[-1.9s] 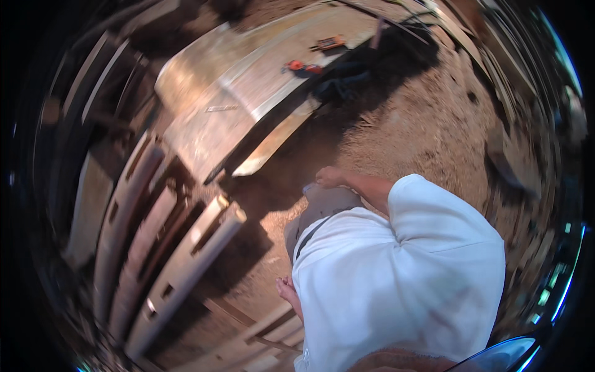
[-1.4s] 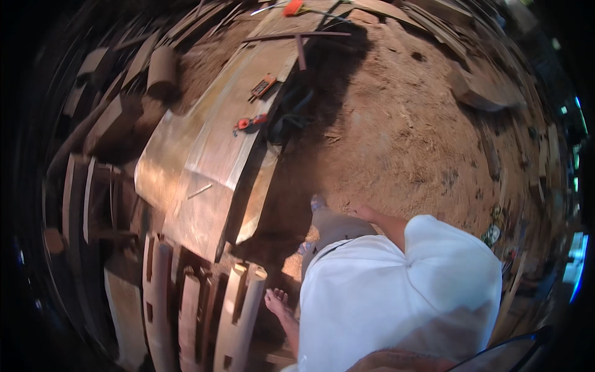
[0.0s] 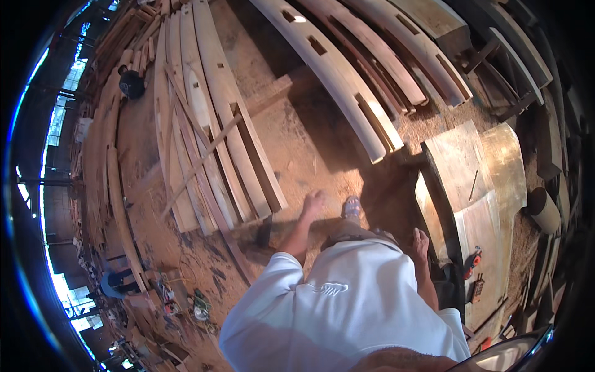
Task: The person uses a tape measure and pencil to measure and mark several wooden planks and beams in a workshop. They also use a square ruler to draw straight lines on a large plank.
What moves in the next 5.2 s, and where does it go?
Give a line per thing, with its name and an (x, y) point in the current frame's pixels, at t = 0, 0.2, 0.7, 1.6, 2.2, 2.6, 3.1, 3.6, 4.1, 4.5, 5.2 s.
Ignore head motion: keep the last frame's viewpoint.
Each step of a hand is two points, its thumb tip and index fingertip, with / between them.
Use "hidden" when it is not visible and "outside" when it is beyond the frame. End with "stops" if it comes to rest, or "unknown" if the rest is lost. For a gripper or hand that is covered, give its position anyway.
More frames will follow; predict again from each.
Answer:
left hand: (324, 190)/(325, 194) (313, 197)/(316, 201) (286, 200)/(286, 201) (240, 97)/(244, 102) (225, 46)/(228, 49) (207, 31)/(210, 33) (208, 14)/(210, 18) (200, 4)/(202, 7) outside outside outside
right hand: (413, 228)/(411, 234) (406, 232)/(406, 233) (378, 147)/(381, 155) (313, 44)/(314, 47) (278, 11)/(280, 14) (268, 10)/(269, 15) outside outside outside outside outside

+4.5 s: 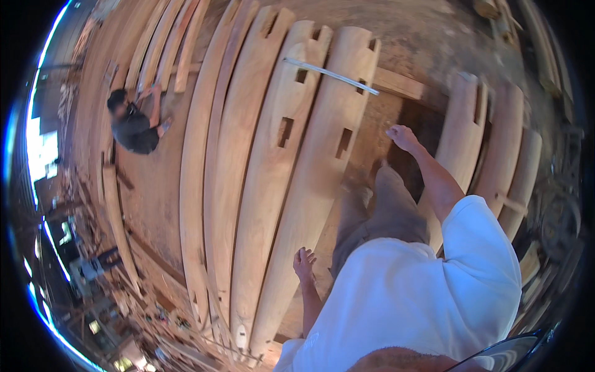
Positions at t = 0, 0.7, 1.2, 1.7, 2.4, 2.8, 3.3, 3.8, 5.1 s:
white measuring tape strip: (332, 75) (321, 87) (360, 282) (371, 319) (347, 348) outside outside outside outside
left hand: (304, 250)/(305, 248) (410, 246)/(412, 247) (374, 281)/(364, 293) (362, 309)/(364, 304) (355, 341)/(356, 337) outside/(329, 371) outside outside outside
right hand: (387, 133)/(389, 132) (361, 113)/(364, 115) (352, 243)/(356, 234) (312, 304)/(315, 298) (299, 329)/(300, 321) (284, 343)/(286, 339) (261, 368)/(262, 366) outside outside

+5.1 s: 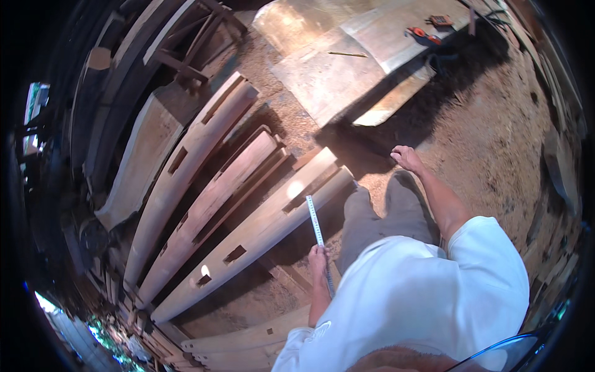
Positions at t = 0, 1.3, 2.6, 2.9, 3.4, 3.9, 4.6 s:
white measuring tape strip: (321, 245) (345, 217) (411, 113) (471, 110) (480, 77) (506, 83) (518, 90)
yellow pencil: (348, 54) (348, 54) hidden hidden (524, 164) hidden hidden
left hand: (321, 245)/(325, 247) (348, 219)/(351, 221) (411, 120)/(406, 124) (470, 116)/(464, 118) (480, 81)/(476, 82) (506, 86)/(503, 87) (518, 89)/(517, 93)
right hand: (392, 155)/(393, 152) (368, 90)/(366, 75) (456, 207)/(455, 209) (490, 195)/(485, 198) (506, 162)/(501, 167) (521, 162)/(517, 166) (525, 157)/(526, 165)

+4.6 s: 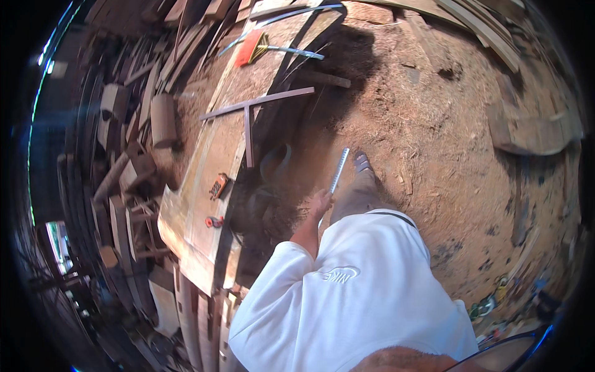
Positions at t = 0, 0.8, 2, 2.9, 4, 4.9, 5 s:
white measuring tape strip: (332, 191) (331, 143) (471, 120) (525, 212) (523, 269) (537, 283) (539, 288)
yellow pencil: hidden (431, 155) (443, 233) (483, 278) hidden hidden hidden
wooden square gauge with block: hidden hidden (518, 286) (518, 286) (518, 286) (526, 296) (530, 300)
left hand: (330, 192)/(331, 196) (333, 151)/(329, 153) (469, 123)/(463, 123) (523, 216)/(519, 210) (520, 275)/(522, 268) (535, 284)/(534, 280) (538, 289)/(537, 285)
right hand: (410, 236)/(415, 244) (425, 156)/(427, 159) (443, 226)/(437, 226) (485, 274)/(480, 273) (514, 281)/(513, 281) (530, 274)/(528, 272) (534, 284)/(532, 283)

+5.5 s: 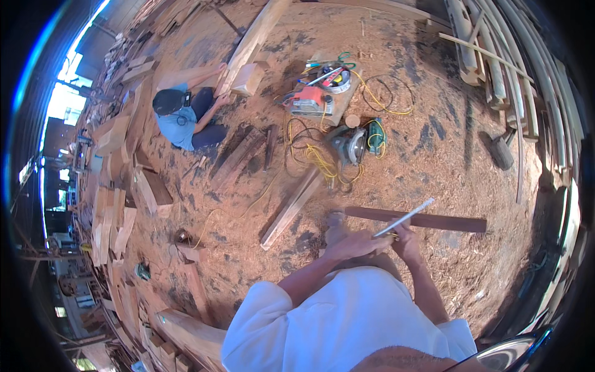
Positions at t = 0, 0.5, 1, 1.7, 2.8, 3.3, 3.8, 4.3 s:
white measuring tape strip: (383, 232) (369, 202) (418, 209) (461, 201) (530, 187) (550, 136) (552, 119) (546, 81)
wooden square gauge with block: (412, 219) (451, 267) (486, 279) (525, 278) (566, 228) (574, 186) (576, 158) (570, 131)
left hand: (391, 240)/(371, 253) (397, 195)/(386, 201) (441, 204)/(428, 206) (463, 204)/(455, 202) (531, 188)/(528, 189) (551, 137)/(549, 137) (554, 121)/(552, 121) (547, 81)/(545, 81)
right hand: (389, 239)/(391, 224) (460, 274)/(460, 276) (492, 293)/(488, 294) (525, 282)/(525, 287) (567, 230)/(567, 232) (575, 188)/(575, 191) (577, 160)/(577, 162) (571, 132)/(571, 136)

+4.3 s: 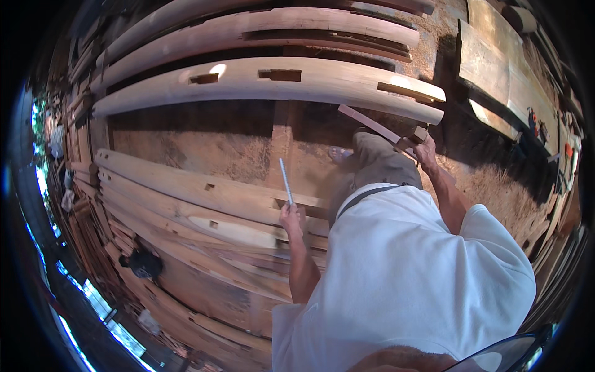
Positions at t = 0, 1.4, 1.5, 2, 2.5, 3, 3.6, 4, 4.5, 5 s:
white measuring tape strip: (290, 200) (205, 69) (207, 65) (231, 76) (207, 83) (216, 67) (218, 81) (259, 61) (295, 52) (303, 56)
yellow pencil: hidden hidden hidden hidden (234, 200) (262, 176) (289, 159) (302, 133) (303, 115) (304, 117)
wooden square gauge with block: (400, 141) (272, 159) (262, 159) (233, 170) (233, 182) (256, 162) (284, 151) (296, 130) (300, 109) (300, 109)
left hand: (293, 204)/(290, 200) (199, 74)/(204, 74) (206, 71)/(210, 69) (222, 78)/(228, 75) (199, 86)/(205, 81) (209, 68)/(215, 66) (214, 82)/(219, 78) (261, 67)/(267, 66) (295, 58)/(301, 58) (300, 65)/(304, 69)
right hand: (406, 141)/(410, 134) (273, 159)/(287, 171) (265, 164)/(276, 173) (236, 172)/(245, 177) (233, 181)/(240, 186) (256, 158)/(263, 166) (280, 143)/(290, 148) (290, 118)/(301, 122) (292, 102)/(302, 104) (292, 103)/(302, 106)

